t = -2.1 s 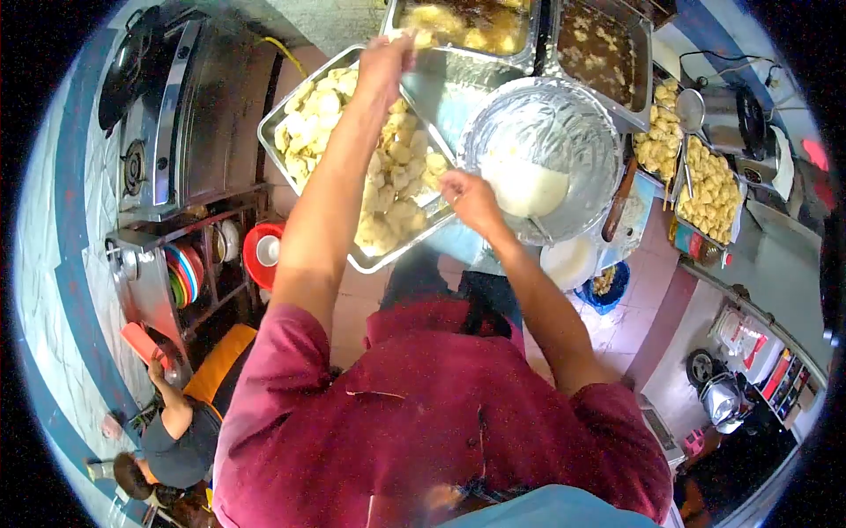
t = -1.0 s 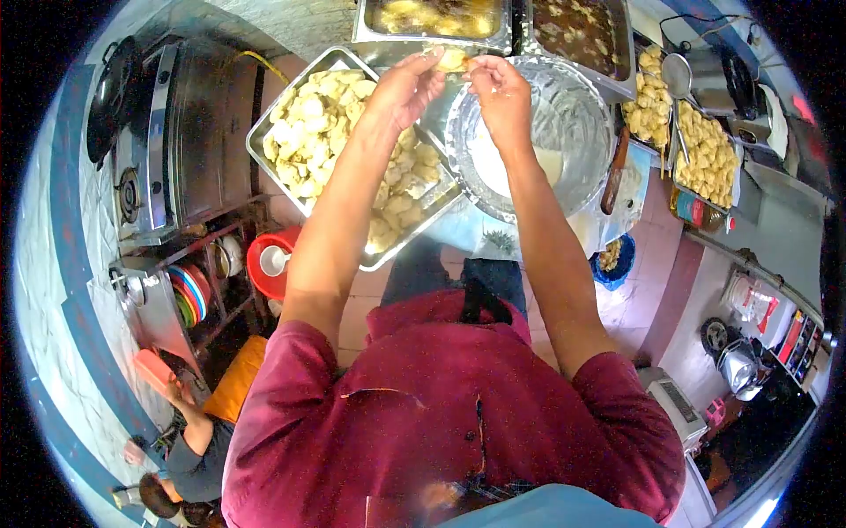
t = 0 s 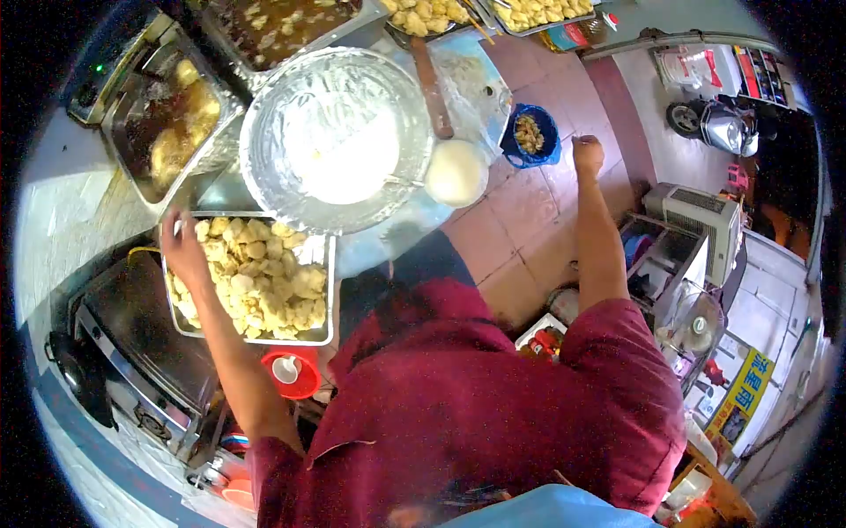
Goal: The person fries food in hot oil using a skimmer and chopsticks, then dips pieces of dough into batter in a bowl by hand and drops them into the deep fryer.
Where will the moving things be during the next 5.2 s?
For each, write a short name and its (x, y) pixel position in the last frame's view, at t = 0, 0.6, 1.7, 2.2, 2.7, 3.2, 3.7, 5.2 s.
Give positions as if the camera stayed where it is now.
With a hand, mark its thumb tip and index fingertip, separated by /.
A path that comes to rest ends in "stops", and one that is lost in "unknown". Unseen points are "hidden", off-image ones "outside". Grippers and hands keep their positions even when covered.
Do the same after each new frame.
pale battered dough piece: hidden hidden (228, 312) (223, 271) (223, 234) (229, 228) (218, 232) hidden
pale battered dough piece: hidden hidden (228, 286) (235, 252) (230, 214) (336, 168) (316, 171) hidden
left hand: (184, 216)/(175, 208) (235, 332)/(230, 330) (227, 322)/(219, 312) (213, 287)/(223, 268) (202, 248)/(221, 225) (210, 240)/(228, 223) (200, 244)/(217, 224) (235, 294)/(222, 291)
right hand: (574, 136)/(582, 137) (376, 193)/(370, 188) (229, 287)/(223, 285) (232, 242)/(229, 246) (233, 204)/(220, 219) (336, 183)/(340, 159) (319, 164)/(311, 175) (232, 289)/(218, 271)

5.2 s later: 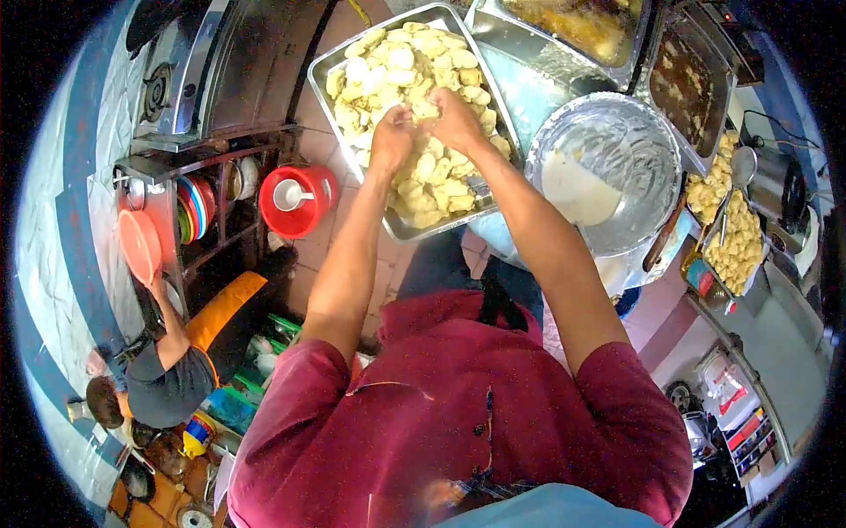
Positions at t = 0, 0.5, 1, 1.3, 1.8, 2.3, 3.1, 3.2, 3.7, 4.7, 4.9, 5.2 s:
pale battered dough piece: hidden (439, 120) (482, 118) (492, 125) (490, 121) (494, 120) (480, 128) (479, 128) (538, 5) hidden hidden hidden
pale battered dough piece: (426, 111) (459, 108) (577, 189) (570, 195) (603, 192) (597, 186) (583, 179) (597, 176) (623, 55) hidden hidden hidden
pale battered dough piece: hidden hidden hidden hidden hidden hidden hidden hidden hidden (443, 125) (469, 122) (515, 125)
left hand: (421, 127)/(409, 108) (438, 132)/(437, 107) (475, 131)/(475, 107) (483, 138)/(484, 114) (485, 136)/(487, 108) (488, 134)/(490, 110) (473, 144)/(474, 118) (473, 142)/(472, 117) (541, 17)/outside (422, 148)/(422, 129) (422, 146)/(426, 131) (427, 151)/(431, 136)
right hand: (426, 122)/(433, 96) (455, 120)/(464, 100) (574, 198)/(586, 184) (568, 199)/(578, 187) (597, 198)/(613, 186) (589, 193)/(606, 181) (583, 184)/(586, 174) (594, 187)/(600, 175) (617, 67)/(630, 55) (440, 136)/(456, 116) (458, 135)/(481, 115) (505, 134)/(529, 116)

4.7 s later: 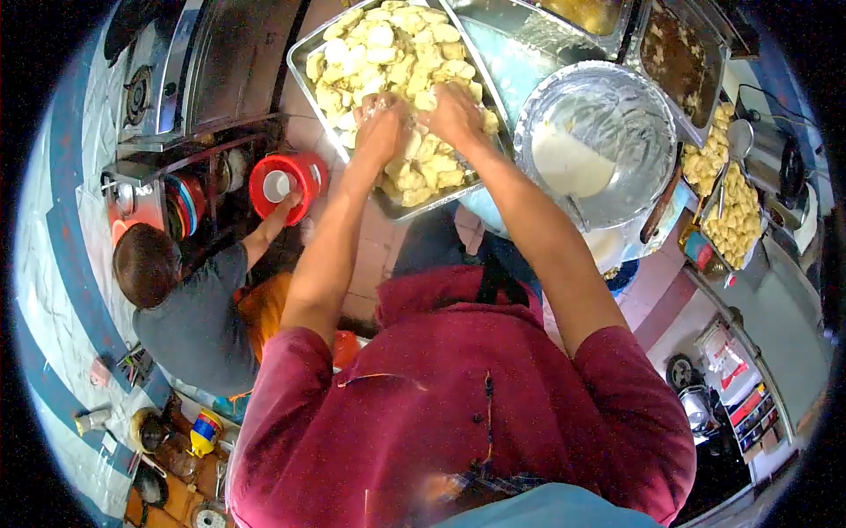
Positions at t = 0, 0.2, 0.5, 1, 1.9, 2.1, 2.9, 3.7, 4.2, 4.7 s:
pale battered dough piece: (427, 100) (452, 96) (500, 95) (545, 80) hidden hidden hidden hidden hidden hidden
pale battered dough piece: hidden hidden hidden hidden (450, 89) (475, 86) (539, 150) (562, 155) (545, 171) (567, 161)
pale battered dough piece: hidden hidden hidden hidden (437, 96) (467, 110) (464, 107) (464, 119) (515, 180) (540, 174)
left hand: (406, 125)/(405, 106) (406, 123)/(409, 107) (411, 128)/(415, 112) (418, 134)/(423, 106) (444, 103)/(436, 74) (457, 99)/(457, 81) (474, 111)/(471, 103) (474, 129)/(468, 119) (534, 153)/(536, 166) (558, 154)/(561, 161)
right hand: (424, 111)/(440, 90) (442, 109)/(465, 87) (490, 105)/(515, 85) (561, 76)/(532, 81) (528, 30)/(540, 19) (474, 96)/(477, 84) (550, 140)/(543, 141) (564, 155)/(563, 146) (556, 174)/(551, 166) (575, 206)/(585, 208)

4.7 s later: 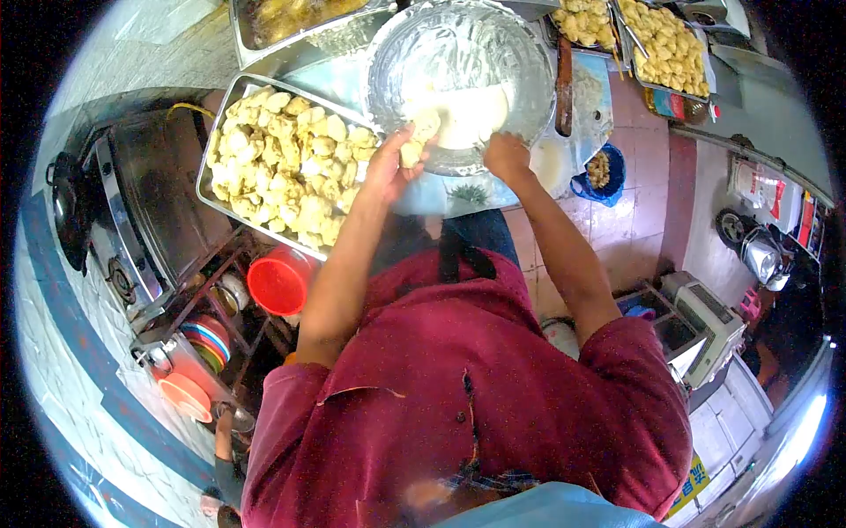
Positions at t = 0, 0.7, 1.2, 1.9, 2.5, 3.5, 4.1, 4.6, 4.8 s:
pale battered dough piece: (426, 124) (428, 114) (440, 114) (439, 115) (441, 109) hidden hidden hidden hidden
pale battered dough piece: (411, 153) (416, 141) (427, 136) (428, 133) (428, 131) (272, 166) (282, 194) (277, 34) hidden
pale battered dough piece: hidden hidden hidden hidden hidden hidden (324, 165) (341, 5) hidden
metal spoon: (481, 143) (492, 133) (477, 129) (471, 121) (489, 111) (485, 151) stops
left hand: (409, 126)/(424, 127) (412, 115)/(427, 116) (423, 111)/(435, 114) (424, 109)/(439, 109) (426, 107)/(440, 108) (256, 150)/(268, 147) (262, 193)/(281, 177) (286, 39)/(269, 32) (292, 18)/(280, 21)
right hand: (486, 149)/(498, 144) (505, 143)/(505, 144) (494, 137)/(491, 133) (496, 146)/(494, 138) (501, 130)/(498, 123) (417, 162)/(419, 146) (328, 178)/(323, 153) (338, 20)/outside outside

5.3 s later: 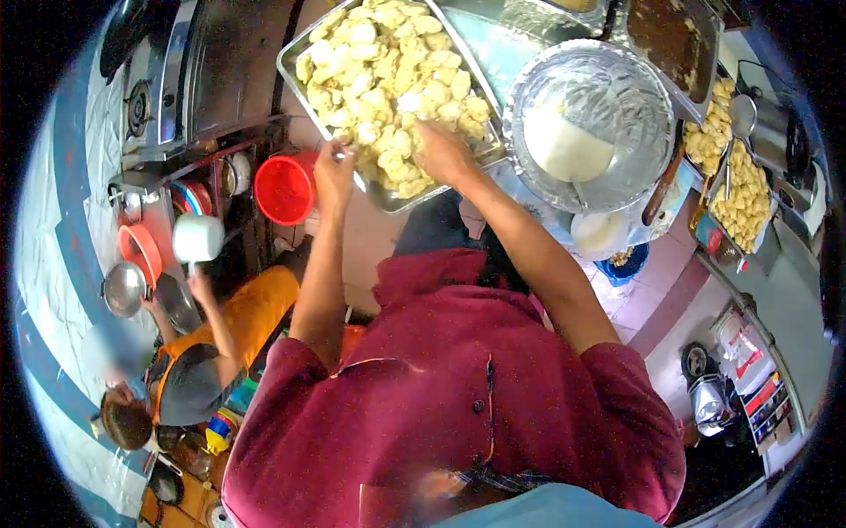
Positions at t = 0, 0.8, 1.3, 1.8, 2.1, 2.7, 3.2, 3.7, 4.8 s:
pale battered dough piece: hidden (374, 127) (434, 100) (475, 76) (481, 67) (501, 0) hidden hidden hidden
pale battered dough piece: hidden (437, 117) (471, 103) (515, 92) (566, 124) (592, 93) hidden hidden hidden
left hand: (356, 146)/(346, 137) (366, 126)/(377, 113) (410, 94)/(432, 85) (457, 70)/(475, 63) (472, 64)/(482, 54) (499, 4)/outside outside (379, 153)/(366, 137) (412, 104)/(426, 91)
right hand: (422, 149)/(415, 126) (452, 105)/(434, 102) (489, 99)/(466, 95) (530, 96)/(511, 84) (555, 130)/(563, 118) (598, 91)/(587, 84) (529, 4)/outside (418, 148)/(412, 127) (470, 115)/(474, 91)

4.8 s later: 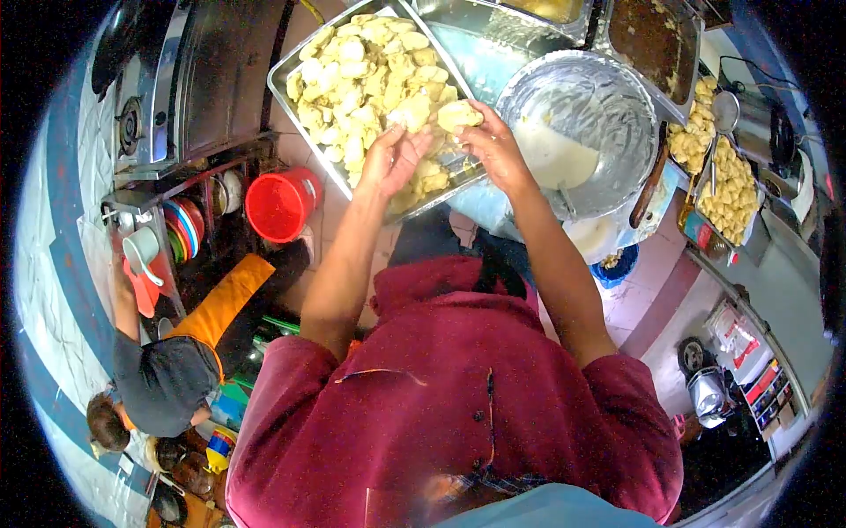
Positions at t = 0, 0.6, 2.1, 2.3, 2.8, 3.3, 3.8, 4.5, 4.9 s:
pale battered dough piece: (411, 114) (491, 54) hidden hidden hidden hidden hidden hidden hidden
pale battered dough piece: (459, 116) (538, 102) (549, 150) (550, 151) (557, 156) (555, 146) (558, 137) hidden hidden
metal spoon: (566, 202) hidden (580, 177) (599, 188) (585, 180) (597, 173) (594, 160) (567, 198) (567, 198)
left hand: (402, 121)/(416, 108) (475, 61)/(488, 44) (543, 140)/(551, 140) (541, 139)/(547, 141) (549, 141)/(556, 141) (545, 134)/(555, 132) (551, 122)/(559, 123) (486, 6)/outside (402, 180)/(401, 159)
right hand: (459, 130)/(462, 106) (543, 116)/(540, 95) (587, 202)/(588, 199) (602, 205)/(602, 206) (595, 199)/(593, 202) (597, 192)/(598, 188) (603, 190)/(607, 180) (516, 192)/(516, 183) (430, 176)/(423, 160)

